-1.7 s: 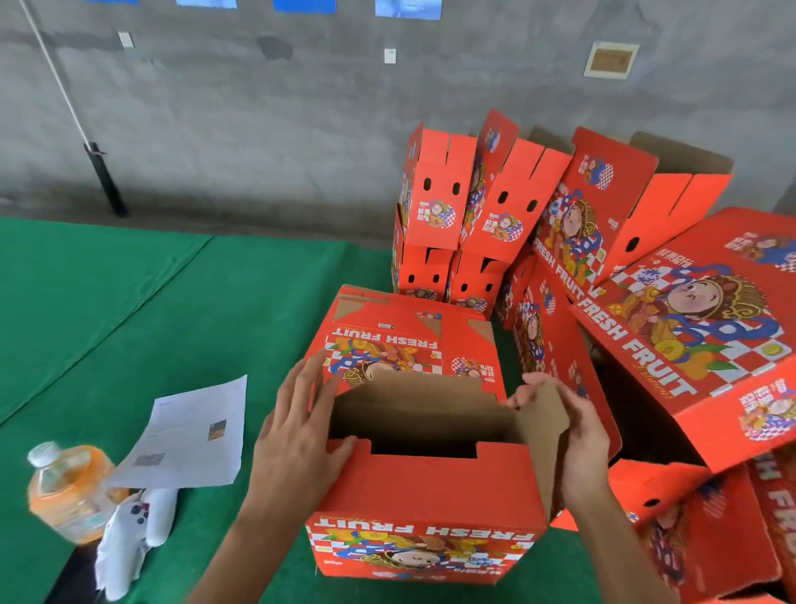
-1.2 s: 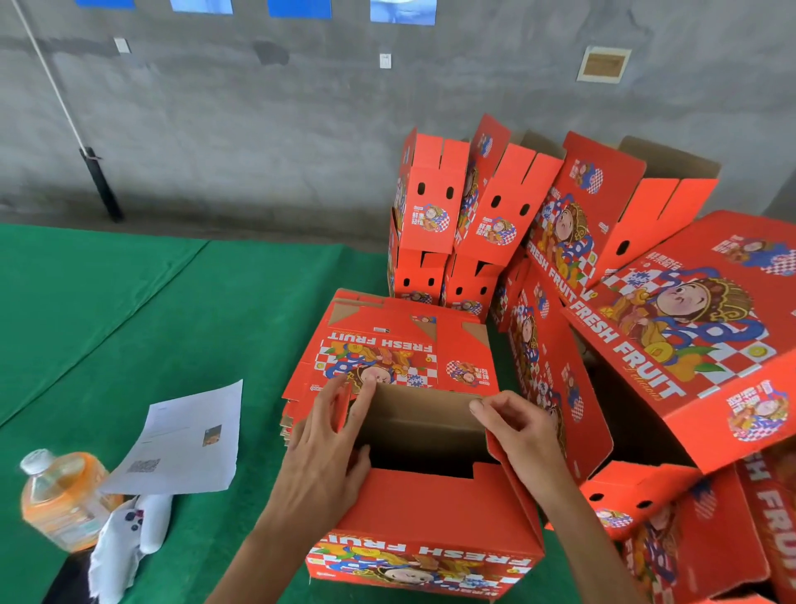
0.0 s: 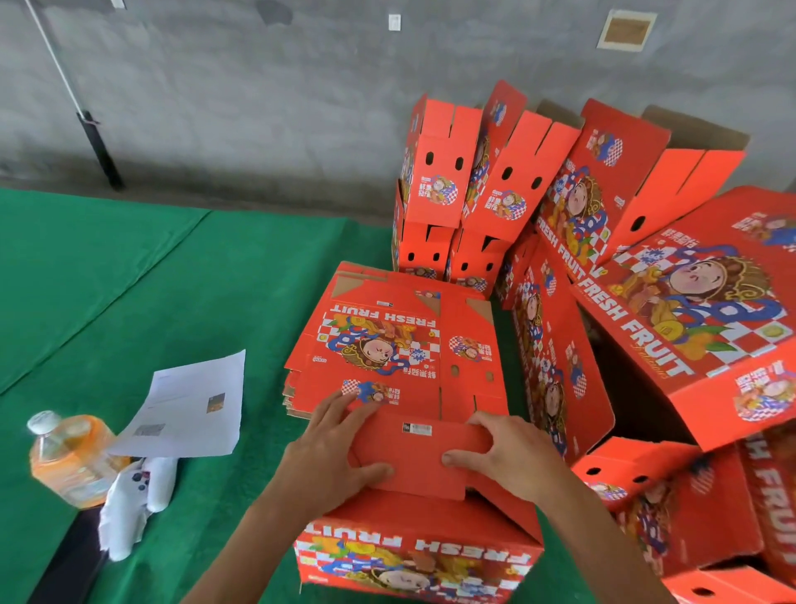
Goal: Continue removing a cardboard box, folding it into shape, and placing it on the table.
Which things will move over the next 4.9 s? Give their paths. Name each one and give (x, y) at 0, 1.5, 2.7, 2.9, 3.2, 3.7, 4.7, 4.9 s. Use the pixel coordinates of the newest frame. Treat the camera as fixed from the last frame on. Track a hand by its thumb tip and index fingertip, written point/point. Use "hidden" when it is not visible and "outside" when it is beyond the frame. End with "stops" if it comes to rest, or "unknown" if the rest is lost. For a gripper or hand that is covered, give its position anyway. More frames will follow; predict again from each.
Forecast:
red Fresh Fruit cardboard box: (419, 504) (427, 315) (369, 199) (368, 207) (367, 205) (372, 220) stops
red Fresh Fruit cardboard box: (398, 345) (398, 345) (398, 345) (398, 345) (398, 345) (398, 345) (367, 291) (381, 349)
left hand: (395, 466)/(382, 395) (361, 267)/(351, 272) (351, 218)/(351, 206) (353, 234)/(348, 219) (355, 254)/(353, 229) (361, 258)/(349, 257) (370, 348)/(352, 329) (373, 364)/(355, 347)
right hand: (439, 456)/(456, 432) (515, 349)/(506, 326) (358, 252)/(362, 219) (362, 260)/(368, 233) (362, 277)/(368, 271) (370, 279)/(382, 271) (479, 375)/(526, 389) (490, 412)/(542, 444)

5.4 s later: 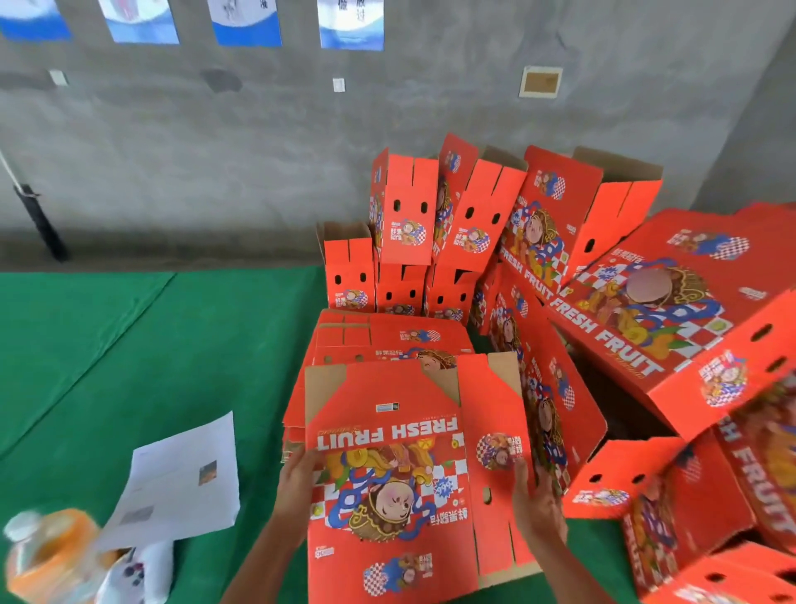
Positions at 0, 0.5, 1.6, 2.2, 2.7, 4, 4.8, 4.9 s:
red Fresh Fruit cardboard box: (417, 479) (417, 497) (419, 503) (418, 498) stops
left hand: (327, 455)/(332, 453) (327, 475)/(326, 449) (349, 415)/(361, 401) (399, 478)/(398, 419) (396, 484)/(411, 434) (409, 459)/(376, 392) (399, 451)/(366, 396) (362, 421)/(343, 401)
right hand: (520, 456)/(538, 466) (522, 464)/(509, 476) (549, 440)/(519, 448) (529, 388)/(503, 474) (465, 429)/(482, 418) (452, 481)/(450, 477) (465, 467)/(533, 426) (499, 440)/(534, 441)

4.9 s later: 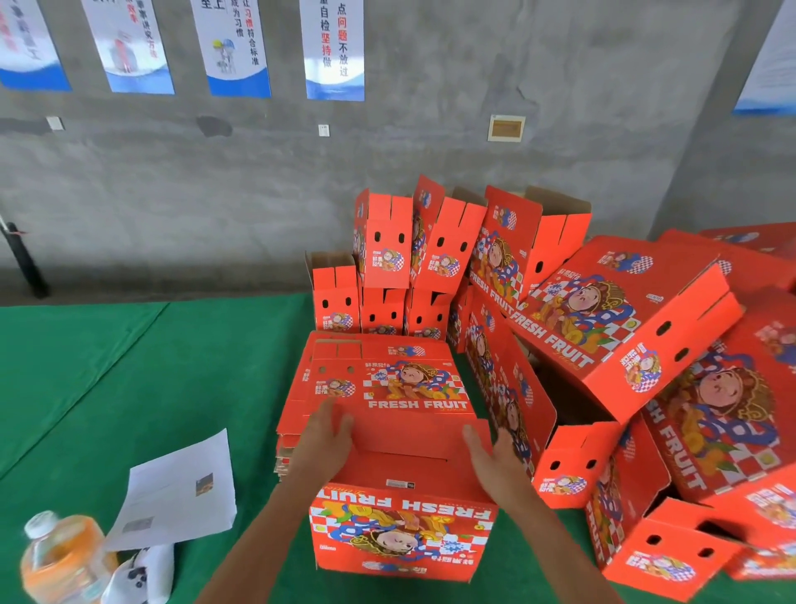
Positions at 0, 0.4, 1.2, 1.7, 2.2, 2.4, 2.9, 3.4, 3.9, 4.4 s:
red Fresh Fruit cardboard box: (404, 496) (405, 501) (379, 362) (361, 353) (335, 264) (320, 202) (326, 196) (307, 222) (324, 233) (323, 236)
left hand: (350, 417)/(333, 402) (342, 422)/(334, 443) (302, 331)/(295, 317) (337, 379)/(337, 367) (326, 322)/(312, 290) (314, 253)/(296, 223) (320, 221)/(307, 199) (302, 250)/(288, 228) (321, 264)/(311, 246) (320, 280)/(304, 269)
right hand: (464, 423)/(497, 429) (484, 443)/(482, 504) (469, 329)/(454, 350) (365, 428)/(356, 398) (334, 338)/(331, 309) (319, 266)/(315, 240) (325, 229)/(319, 208) (311, 250)/(306, 234) (327, 252)/(326, 237) (335, 275)/(339, 267)

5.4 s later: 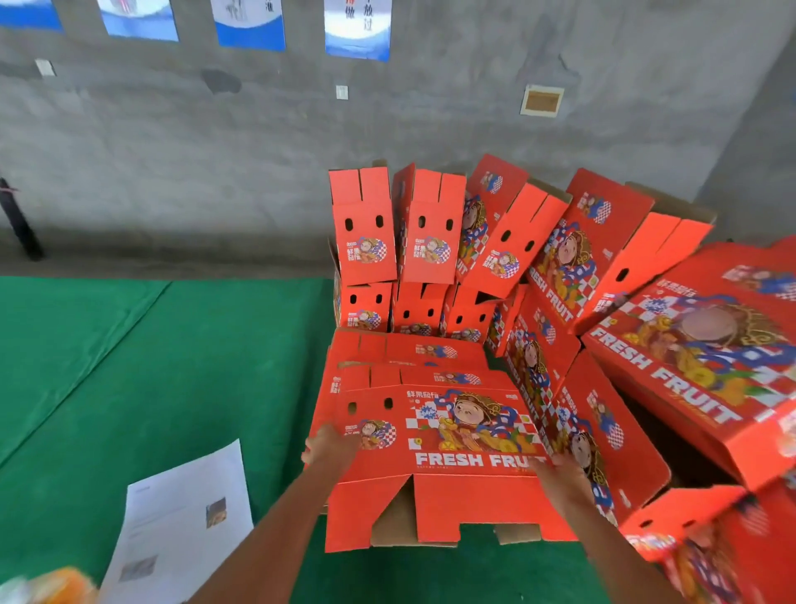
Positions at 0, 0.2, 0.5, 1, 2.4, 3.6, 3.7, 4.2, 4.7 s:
red Fresh Fruit cardboard box: (442, 448) (451, 446) (447, 422) (472, 442) (430, 581) outside outside (463, 565) (471, 586)
left hand: (361, 442)/(340, 436) (366, 438)/(347, 446) (409, 391)/(409, 392) (567, 363)/(557, 358) (362, 491)/(398, 471) outside/(363, 577) outside outside/(390, 552) outside/(434, 532)
right hand: (523, 457)/(542, 462) (539, 451)/(547, 453) (542, 433)/(518, 441) (523, 520)/(529, 539) (556, 584)/(589, 595) outside/(670, 529) outside/(676, 552) (646, 594)/(645, 533) outside/(611, 525)

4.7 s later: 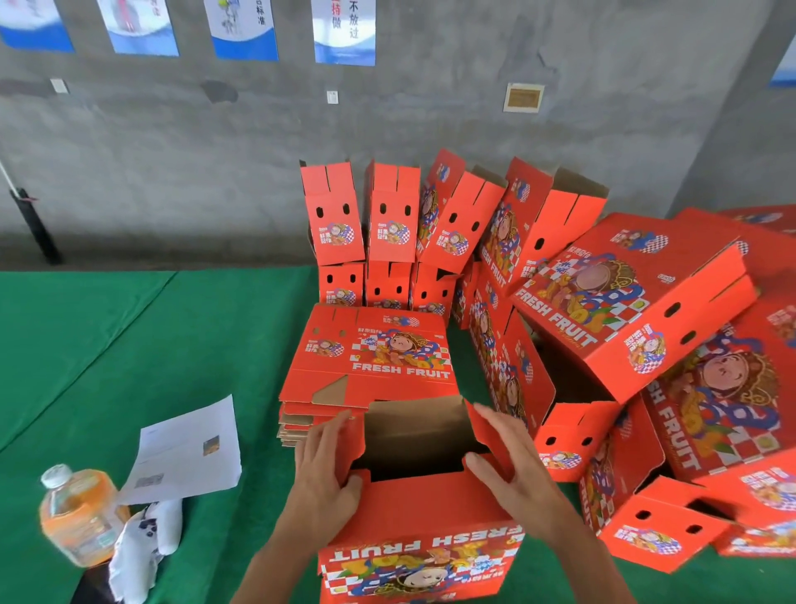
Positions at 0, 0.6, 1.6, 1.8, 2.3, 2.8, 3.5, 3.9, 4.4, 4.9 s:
red Fresh Fruit cardboard box: (420, 504) (423, 504) (422, 518) (419, 516) (414, 415) (502, 287) (782, 144) (733, 204) (682, 216) (666, 180)
left hand: (353, 477)/(352, 416) (380, 463)/(384, 443) (373, 438)/(355, 437) (369, 431)/(351, 434) (327, 348)/(318, 374) (499, 291)/(482, 247) outside outside/(778, 173) (729, 205)/(734, 208) (516, 264)/(519, 252)
right hand: (472, 455)/(478, 409) (459, 443)/(457, 393) (511, 412)/(498, 451) (506, 456)/(509, 514) (501, 383)/(497, 425) (524, 314)/(513, 269) outside outside outside (549, 270)/(544, 252)

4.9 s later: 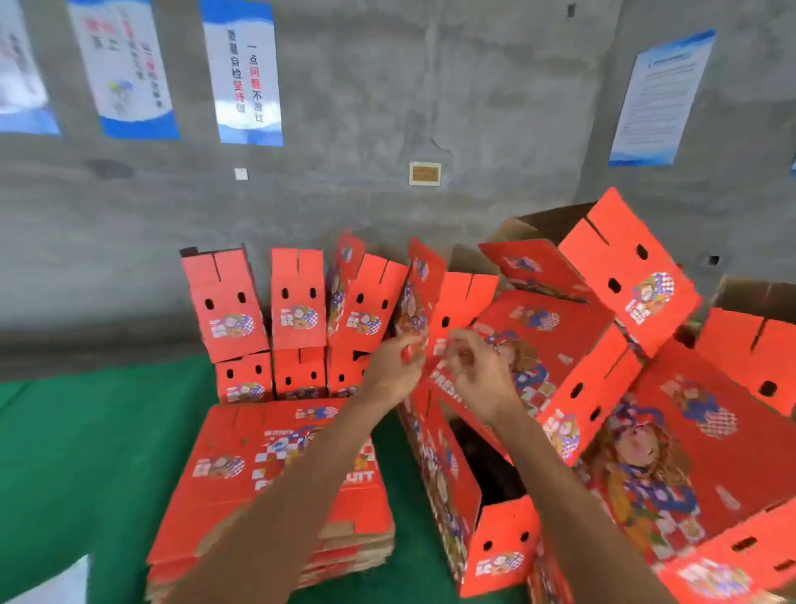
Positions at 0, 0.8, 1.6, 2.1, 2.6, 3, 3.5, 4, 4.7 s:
red Fresh Fruit cardboard box: (274, 473) (295, 466) (304, 448) (286, 476) outside outside outside outside outside
left hand: (423, 353)/(426, 338) (219, 521)/(174, 512) (166, 480)/(135, 536) (67, 486)/(65, 476) (122, 587)/(132, 555) outside (215, 601)/(220, 526) (158, 571)/(209, 549) (216, 577)/(195, 528)
right hand: (456, 359)/(449, 340) (345, 511)/(385, 494) (386, 434)/(388, 408) (407, 439)/(367, 415) (384, 517)/(335, 541) (358, 545)/(347, 574) (301, 521)/(307, 526) (313, 543)/(295, 531) (308, 543)/(340, 494)

